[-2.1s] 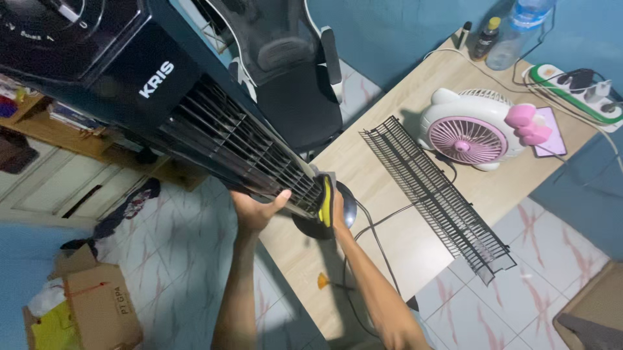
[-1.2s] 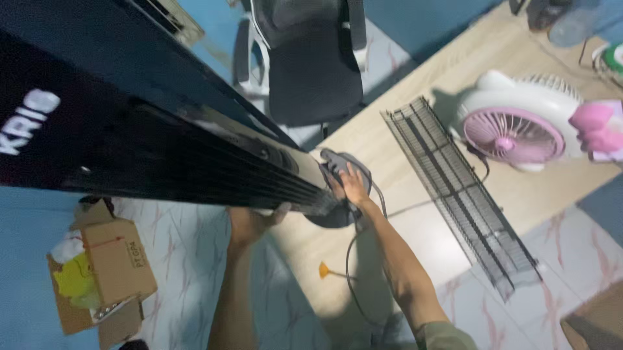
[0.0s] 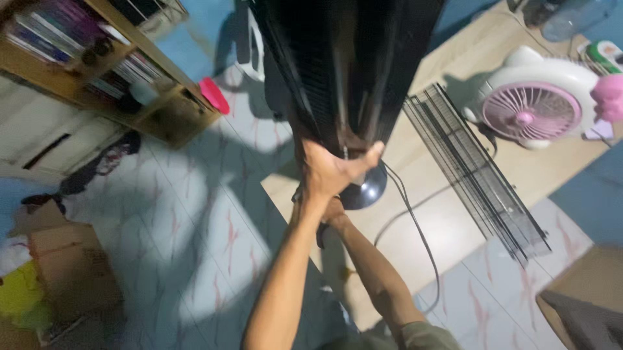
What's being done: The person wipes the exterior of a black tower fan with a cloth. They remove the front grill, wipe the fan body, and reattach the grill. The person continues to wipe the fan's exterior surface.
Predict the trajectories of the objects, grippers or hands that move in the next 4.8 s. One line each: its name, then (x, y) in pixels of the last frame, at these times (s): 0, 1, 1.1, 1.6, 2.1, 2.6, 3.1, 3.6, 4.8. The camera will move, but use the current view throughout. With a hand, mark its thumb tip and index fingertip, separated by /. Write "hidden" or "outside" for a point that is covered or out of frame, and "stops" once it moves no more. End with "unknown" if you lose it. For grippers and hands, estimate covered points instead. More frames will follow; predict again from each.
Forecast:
black tower fan: (341, 92) (279, 93) (271, 97) (286, 95) (295, 85) (309, 81) (330, 78) (373, 84) (418, 122)
gray and yellow cloth: (313, 212) (401, 173) (408, 189) (433, 206) (432, 200) stops
black slatted fan grille: (474, 173) (474, 173) (474, 173) (474, 173) (473, 174) (471, 176) (503, 157) (525, 162) (464, 222)
thin black mesh filter: (474, 173) (474, 173) (474, 173) (474, 173) (473, 174) (466, 175) (497, 164) (504, 165) (438, 202)
left hand: (377, 149)/(327, 105) (375, 193)/(331, 174) (371, 210)/(340, 196) (352, 194)/(306, 167) (367, 177)/(322, 151) (369, 180)/(332, 147) (398, 161)/(319, 158) (413, 150)/(324, 121) (455, 260)/(460, 257)
right hand: (309, 202)/(310, 191) (419, 160)/(400, 163) (424, 179)/(406, 178) (444, 193)/(436, 192) (460, 195)/(474, 180) (498, 206)/(494, 201) (549, 211)/(536, 220) (565, 219)/(535, 216) (489, 241)/(448, 222)

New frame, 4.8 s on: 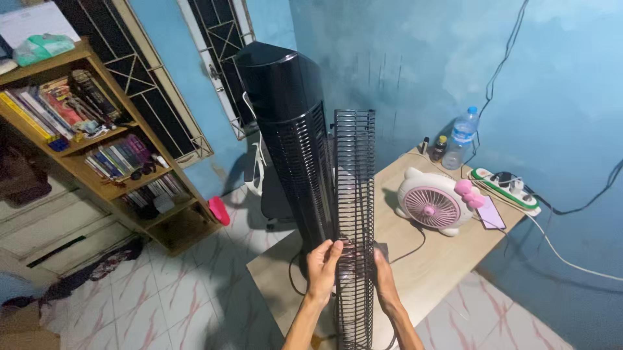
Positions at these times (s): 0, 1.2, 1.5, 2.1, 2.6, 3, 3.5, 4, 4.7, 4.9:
black slatted fan grille: (354, 233) (423, 264) (409, 280) (387, 285) stops
thin black mesh filter: (354, 238) (346, 250) (352, 236) (354, 216) (360, 215) (319, 215) (318, 207) (306, 200) (302, 197) (281, 212)
left hand: (340, 243)/(348, 248) (318, 238)/(324, 235) (323, 230)/(330, 230) (328, 224)/(333, 224) (332, 227)/(335, 226) (304, 230)/(305, 222) (295, 210)/(291, 206) (308, 213)/(307, 210) (282, 221)/(283, 215) (267, 232)/(264, 226)
right hand: (377, 252)/(359, 249) (443, 257)/(410, 252) (400, 276)/(430, 269) (381, 283)/(399, 267) (389, 219)/(380, 209) (350, 214)/(345, 205) (346, 200)/(347, 191) (323, 243)/(344, 194) (319, 260)/(331, 223) (318, 269)/(329, 229)

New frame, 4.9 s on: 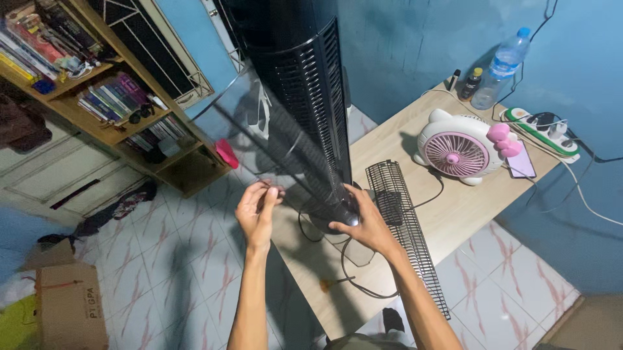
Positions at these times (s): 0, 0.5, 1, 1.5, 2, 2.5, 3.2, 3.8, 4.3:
black slatted fan grille: (409, 238) (409, 238) (409, 238) (416, 227) (477, 210) (411, 249) (412, 221) (404, 242) (395, 236)
thin black mesh filter: (287, 170) (317, 189) (334, 187) (341, 190) (361, 206) (371, 233) (382, 223) (382, 236) (374, 228)
left hand: (274, 189)/(271, 182) (296, 204)/(295, 197) (328, 207)/(332, 204) (331, 208)/(335, 205) (340, 199)/(342, 185) (375, 212)/(384, 209) (374, 236)/(370, 198) (357, 202)/(362, 200) (351, 210)/(353, 204)
right hand: (331, 228)/(345, 184) (330, 225)/(354, 192) (367, 239)/(396, 207) (391, 256)/(426, 229) (435, 251)/(490, 227) (445, 241)/(414, 236) (436, 213)/(427, 197) (408, 220)/(409, 207) (405, 219)/(393, 204)

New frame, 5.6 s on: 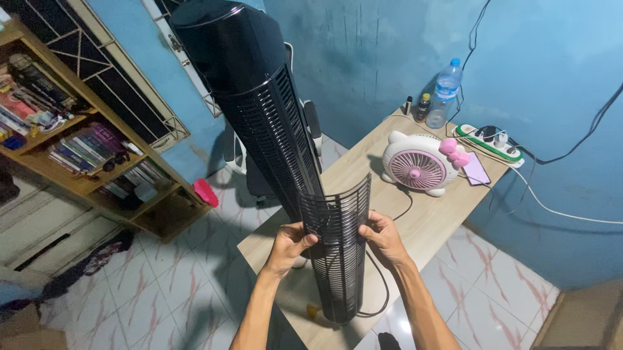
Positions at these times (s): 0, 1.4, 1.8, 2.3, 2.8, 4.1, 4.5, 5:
black slatted fan grille: (338, 248) (279, 172) (274, 161) (276, 153) (275, 155) (275, 159) (274, 150) (269, 150)
thin black mesh filter: (338, 248) (279, 172) (274, 161) (276, 153) (275, 155) hidden hidden hidden
left hand: (316, 237)/(320, 235) (235, 164)/(234, 150) (236, 152)/(224, 139) (270, 148)/(225, 133) (265, 146)/(225, 133) (289, 158)/(228, 141) (290, 152)/(229, 141) (289, 150)/(227, 141)
right hand: (360, 227)/(354, 221) (300, 209)/(314, 178) (296, 195)/(308, 165) (298, 187)/(308, 157) (296, 183)/(302, 156) (301, 179)/(308, 164) (302, 177)/(310, 160) (291, 195)/(315, 166)

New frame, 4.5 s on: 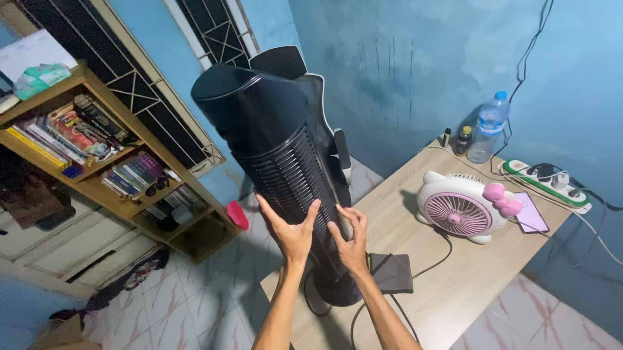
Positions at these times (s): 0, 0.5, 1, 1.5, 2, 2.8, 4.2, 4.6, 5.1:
black tower fan: (289, 185) (286, 183) (284, 182) (281, 184) (281, 181) (273, 180) (254, 199) (258, 189) (281, 181)
black slatted fan grille: (302, 199) (297, 199) (299, 202) (294, 202) (293, 199) (288, 199) (265, 216) (275, 212) (293, 198)
left hand: (317, 204)/(257, 193) (317, 202)/(255, 193) (313, 203)/(252, 196) (315, 204)/(253, 197) (317, 207)/(254, 199) (308, 210)/(251, 200) (298, 218)/(238, 214) (305, 215)/(243, 215) (309, 206)/(251, 198)
right hand: (330, 225)/(339, 208) (319, 243)/(344, 213) (361, 262)/(363, 254) (341, 268)/(353, 255) (342, 267)/(354, 253) (340, 270)/(353, 257) (347, 263)/(347, 263) (348, 259)/(349, 256) (338, 276)/(353, 249)

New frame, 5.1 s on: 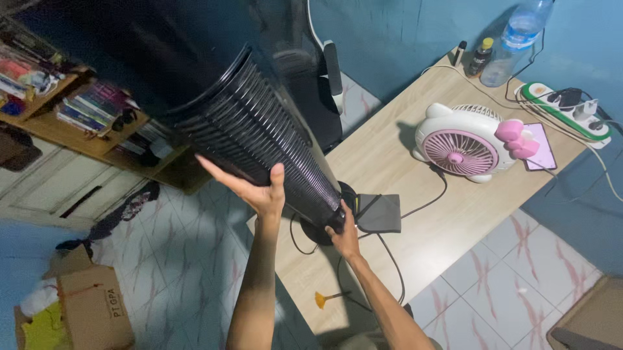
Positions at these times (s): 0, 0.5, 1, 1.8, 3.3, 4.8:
black tower fan: (248, 131) (258, 130) (272, 130) (267, 146) (263, 152) (281, 127)
black slatted fan grille: (268, 151) (273, 149) (286, 156) (281, 170) (274, 176) (293, 147)
left hand: (281, 171)/(203, 163) (277, 172)/(213, 154) (287, 176)/(227, 148) (271, 166)/(216, 138) (268, 194)/(223, 144) (320, 211)/(295, 194)
right hand: (326, 229)/(343, 200) (320, 231)/(345, 193) (317, 236)/(346, 195) (284, 197)/(314, 141) (322, 145)/(302, 134) (323, 231)/(336, 229)

